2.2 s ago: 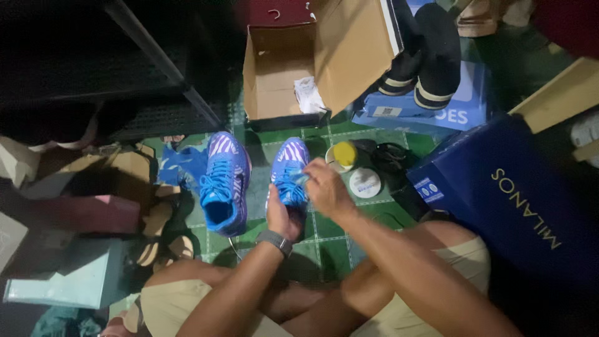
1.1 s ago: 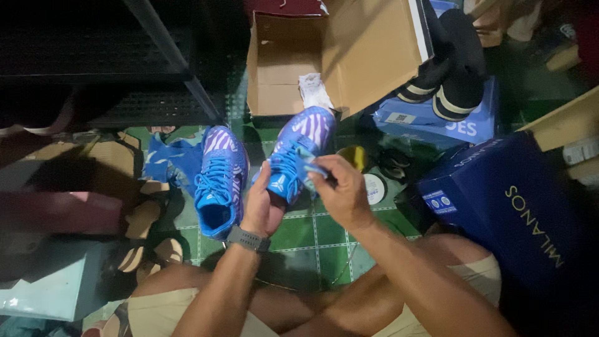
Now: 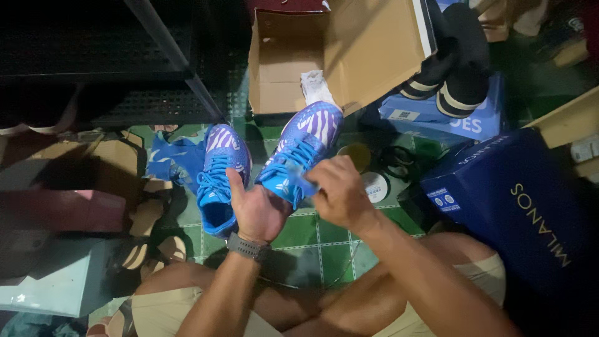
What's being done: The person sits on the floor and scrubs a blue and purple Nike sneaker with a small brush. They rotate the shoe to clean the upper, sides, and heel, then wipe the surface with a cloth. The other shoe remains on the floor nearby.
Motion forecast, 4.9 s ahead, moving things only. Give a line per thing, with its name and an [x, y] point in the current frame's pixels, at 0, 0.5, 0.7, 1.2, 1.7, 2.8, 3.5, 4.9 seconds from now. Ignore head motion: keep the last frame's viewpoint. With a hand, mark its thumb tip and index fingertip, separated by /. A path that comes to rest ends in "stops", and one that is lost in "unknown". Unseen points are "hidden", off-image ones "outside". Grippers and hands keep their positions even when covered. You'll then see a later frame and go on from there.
blue and purple sneaker: [298, 157] [299, 159] [294, 152] [306, 158] [290, 153] [301, 155] [310, 160] [282, 150]
small blue cloth: [302, 182] [291, 206] [324, 174] [282, 185] [302, 190] [287, 189] [286, 197] [284, 184]
left hand: [226, 168]/[257, 200] [234, 175]/[290, 181] [222, 172]/[247, 200] [243, 175]/[295, 167] [232, 174]/[282, 163] [243, 174]/[289, 166] [252, 183]/[299, 175] [255, 172]/[273, 163]
right hand: [312, 187]/[309, 178] [308, 210]/[296, 203] [325, 183]/[319, 179] [302, 197]/[286, 180] [314, 197]/[304, 186] [305, 195]/[287, 182] [299, 203]/[287, 190] [405, 276]/[408, 272]

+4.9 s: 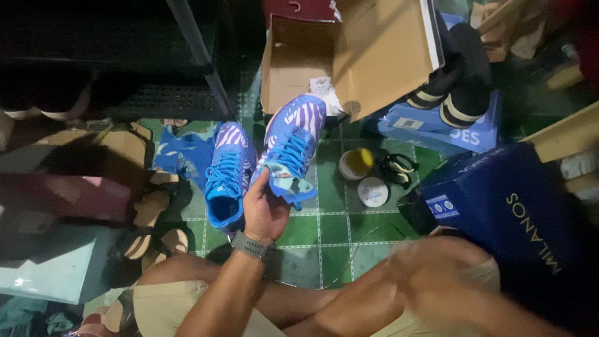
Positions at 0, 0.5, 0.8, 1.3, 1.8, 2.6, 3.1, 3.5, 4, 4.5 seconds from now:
blue and purple sneaker: [289, 153] [307, 157] [298, 163] [304, 156] [295, 156] [305, 168] [302, 179] [298, 181] [297, 161] [304, 171]
small blue cloth: [289, 185] [287, 188] [319, 209] [283, 181] [328, 178] [320, 139] [328, 136] [325, 131] [333, 141] [330, 118]
left hand: [263, 171]/[280, 164] [272, 183]/[290, 175] [242, 178]/[276, 178] [246, 182]/[287, 177] [236, 168]/[282, 158] [276, 179]/[297, 167] [295, 204]/[300, 192] [295, 207]/[301, 196] [230, 185]/[288, 170] [247, 190]/[297, 171]
right hand: [400, 278]/[403, 275] [291, 206]/[283, 180] [321, 208]/[314, 198] [289, 197]/[283, 180] [330, 183]/[328, 175] [333, 168]/[323, 149] [323, 165]/[321, 140] [316, 159]/[315, 139] [322, 177]/[331, 146] [338, 151]/[324, 131]

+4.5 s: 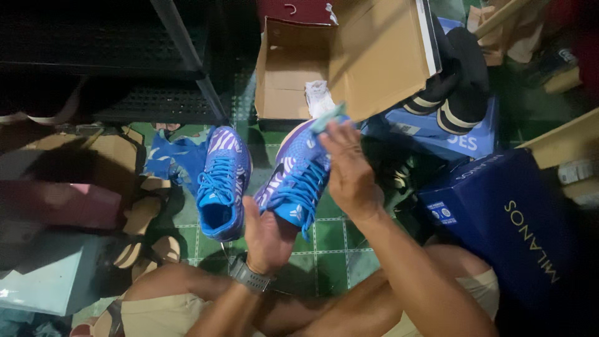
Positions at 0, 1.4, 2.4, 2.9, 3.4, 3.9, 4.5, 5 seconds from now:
blue and purple sneaker: [301, 176] [303, 175] [292, 167] [297, 178] [283, 191] [285, 186] [293, 177] [292, 182]
small blue cloth: [328, 121] [348, 141] [322, 136] [339, 123] [322, 131] [288, 175] [336, 148] [336, 146]
left hand: [242, 197]/[294, 176] [236, 202]/[290, 182] [225, 190]/[279, 170] [266, 199]/[294, 181] [308, 231]/[305, 223] [289, 228]/[290, 210] [247, 202]/[279, 181] [271, 217]/[294, 201]
right hand: [336, 155]/[322, 135] [332, 172]/[354, 134] [309, 176]/[315, 143] [328, 152]/[333, 124] [313, 168]/[306, 143] [291, 216]/[280, 200] [335, 155]/[338, 147] [336, 154]/[340, 153]

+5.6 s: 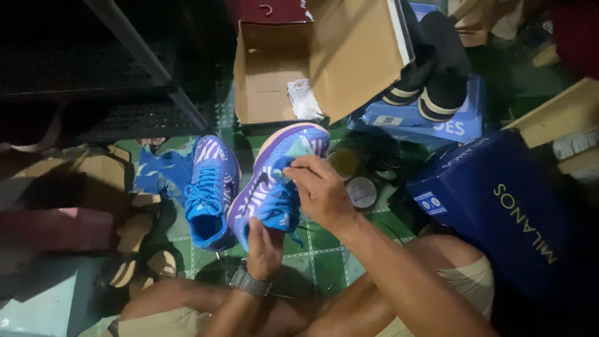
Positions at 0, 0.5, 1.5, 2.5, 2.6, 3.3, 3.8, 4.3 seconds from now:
blue and purple sneaker: [277, 184] [286, 184] [268, 193] [274, 190] [274, 189] [277, 201] [271, 191] [272, 193]
small blue cloth: [288, 160] [327, 131] [314, 149] [288, 185] [309, 163] [300, 161] [279, 182] [308, 166]
left hand: [252, 217]/[273, 201] [245, 216]/[269, 194] [289, 222]/[289, 212] [295, 224]/[295, 219] [298, 222]/[297, 218] [300, 236]/[304, 228] [293, 222]/[293, 218] [298, 220]/[297, 213]
right hand: [296, 177]/[289, 170] [332, 139]/[332, 131] [316, 161]/[315, 156] [298, 195]/[292, 192] [314, 176]/[311, 170] [299, 178]/[295, 162] [286, 203]/[280, 196] [305, 168]/[309, 156]

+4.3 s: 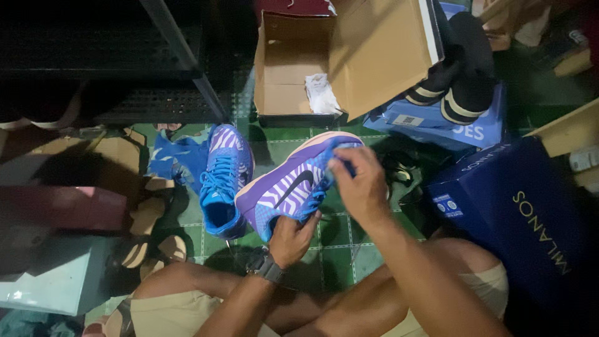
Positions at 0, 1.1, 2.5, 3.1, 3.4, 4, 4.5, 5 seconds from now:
small blue cloth: [334, 161] [323, 160] [316, 156] [339, 149] [327, 146] [277, 199] [307, 178] [325, 166]
left hand: [318, 215]/[316, 208] [313, 222]/[312, 196] [323, 227]/[323, 223] [313, 217]/[314, 208] [317, 226]/[318, 210] [318, 225]/[320, 212] [311, 213]/[310, 207] [314, 227]/[314, 220]
right hand: [331, 163]/[336, 151] [333, 174]/[328, 165] [329, 172]/[322, 160] [346, 157]/[347, 149] [329, 168]/[325, 155] [292, 230]/[280, 224] [314, 182]/[314, 170] [325, 167]/[328, 162]

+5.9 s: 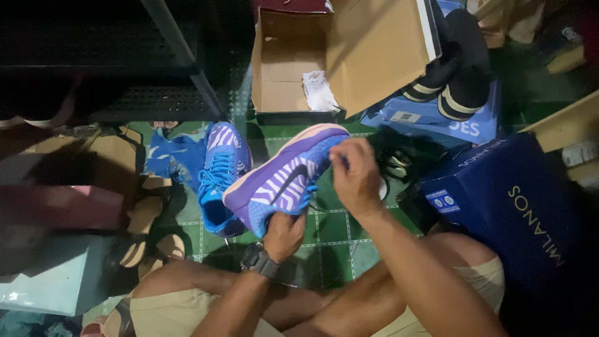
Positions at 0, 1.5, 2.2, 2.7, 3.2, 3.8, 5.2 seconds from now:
blue and purple sneaker: [282, 180] [315, 212] [298, 199] [304, 183] [296, 192] [304, 209] [290, 195]
small blue cloth: [335, 155] [317, 182] [316, 166] [331, 156] [280, 214] [344, 142] [299, 216]
left hand: [304, 209]/[305, 196] [296, 234]/[307, 221] [271, 185]/[248, 174] [293, 187]/[301, 176] [267, 180]/[296, 181] [283, 194]/[305, 199] [265, 186]/[292, 188]
right hand: [333, 155]/[336, 151] [325, 188]/[322, 183] [318, 173]/[317, 166] [330, 168]/[333, 160] [292, 236]/[292, 230] [343, 153]/[348, 147] [308, 212]/[296, 216]

